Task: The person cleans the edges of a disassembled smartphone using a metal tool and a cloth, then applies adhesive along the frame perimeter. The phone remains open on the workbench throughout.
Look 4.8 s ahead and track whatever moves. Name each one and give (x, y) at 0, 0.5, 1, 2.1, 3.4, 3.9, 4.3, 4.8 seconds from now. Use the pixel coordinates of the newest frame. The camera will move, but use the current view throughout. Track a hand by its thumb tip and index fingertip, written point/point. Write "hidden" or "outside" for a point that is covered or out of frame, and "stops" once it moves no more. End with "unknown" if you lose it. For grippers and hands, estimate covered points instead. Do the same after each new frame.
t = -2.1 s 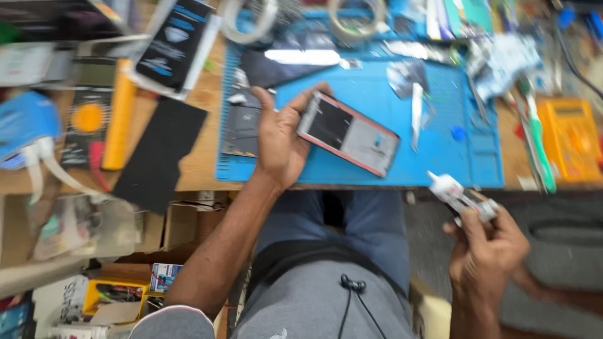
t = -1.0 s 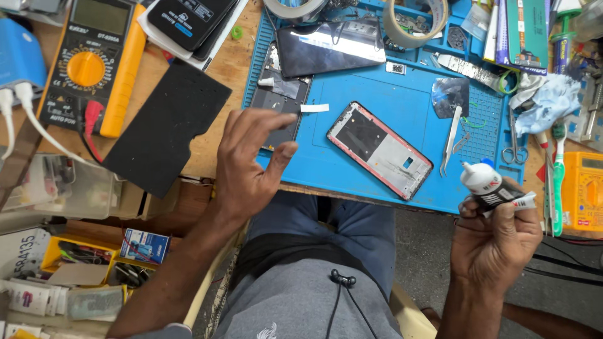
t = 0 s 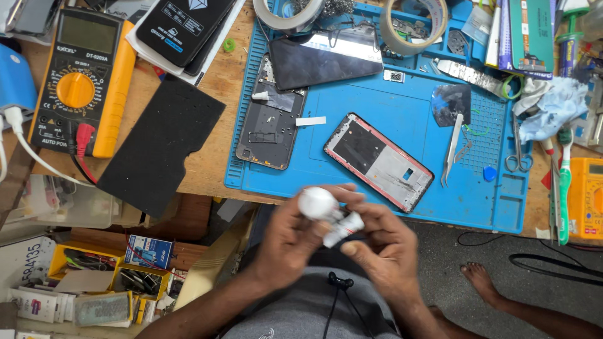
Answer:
white glue tube: (327, 213) (264, 193) (248, 201) (280, 191) (275, 198) (271, 149) (221, 90) (216, 126)
small white glue cap: (260, 96) (260, 96) (260, 96) (311, 146) hidden hidden (235, 78) (247, 102)
metal tweezers: (453, 148) (453, 148) (453, 148) (453, 148) (453, 148) (453, 148) (453, 148) (494, 139)
left hand: (327, 223)/(343, 198) (256, 197)/(282, 166) (241, 201)/(263, 177) (282, 202)/(297, 168) (291, 210)/(289, 176) (272, 179)/(274, 154) (243, 128)/(221, 72) (357, 171)/(409, 96)
right hand: (350, 242)/(355, 211) (465, 132)/(467, 119) (295, 76)/(293, 70) (319, 151)/(314, 140) (318, 169)/(315, 152) (360, 137)/(355, 158) (495, 184)/(505, 170) (484, 156)/(492, 142)

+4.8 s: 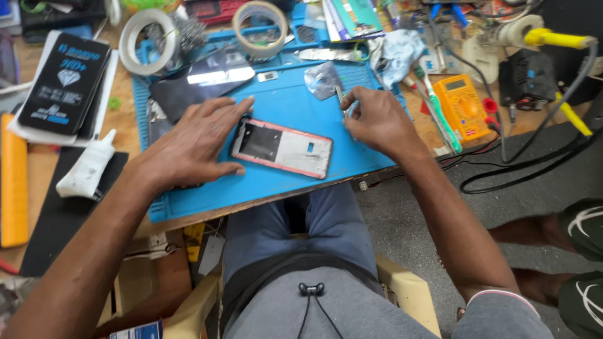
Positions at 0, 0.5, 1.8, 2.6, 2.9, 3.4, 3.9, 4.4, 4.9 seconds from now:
red-edged phone frame: (282, 148) (282, 148) (282, 148) (282, 148) (291, 159) (295, 167) (298, 174) stops
metal tweezers: (341, 102) hidden (373, 107) stops
small metal scraping blade: hidden hidden (314, 225) (352, 165) (360, 143) (337, 126) (325, 133) stops
left hand: (244, 176)/(250, 97) (235, 186)/(216, 104) (315, 238)/(306, 209) (251, 211)/(207, 150) (251, 202)/(216, 137) (257, 207)/(222, 139) (263, 211)/(223, 148) stops
right hand: (350, 118)/(351, 105) (358, 111)/(340, 109) (324, 228)/(322, 215) (359, 156)/(363, 154) (361, 144)/(368, 134) (341, 126)/(343, 117) (331, 135)/(331, 127) stops

